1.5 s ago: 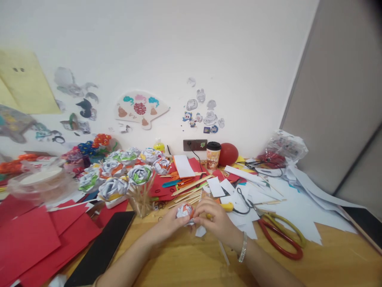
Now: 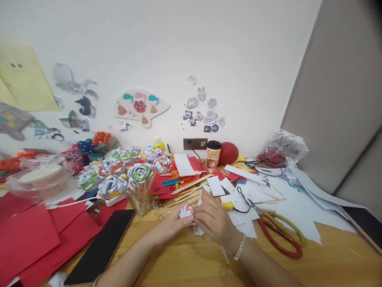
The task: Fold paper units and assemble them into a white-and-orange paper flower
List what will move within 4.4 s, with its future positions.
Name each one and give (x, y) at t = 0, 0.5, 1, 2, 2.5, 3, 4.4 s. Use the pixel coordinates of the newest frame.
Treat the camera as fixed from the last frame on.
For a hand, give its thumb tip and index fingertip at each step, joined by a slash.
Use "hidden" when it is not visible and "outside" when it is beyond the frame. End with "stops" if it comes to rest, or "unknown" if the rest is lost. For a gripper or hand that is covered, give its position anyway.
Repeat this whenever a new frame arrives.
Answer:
left hand: (195, 216)/(194, 216) (196, 216)/(193, 216) (195, 216)/(192, 217) (190, 222)/(194, 211) (187, 212)/(195, 204) (189, 209)/(197, 201) (195, 217)/(196, 202)
right hand: (196, 218)/(193, 222) (192, 219)/(194, 219) (191, 218)/(195, 221) (201, 205)/(199, 207) (199, 207)/(196, 209) (197, 209)/(199, 211) (198, 213)/(197, 210)

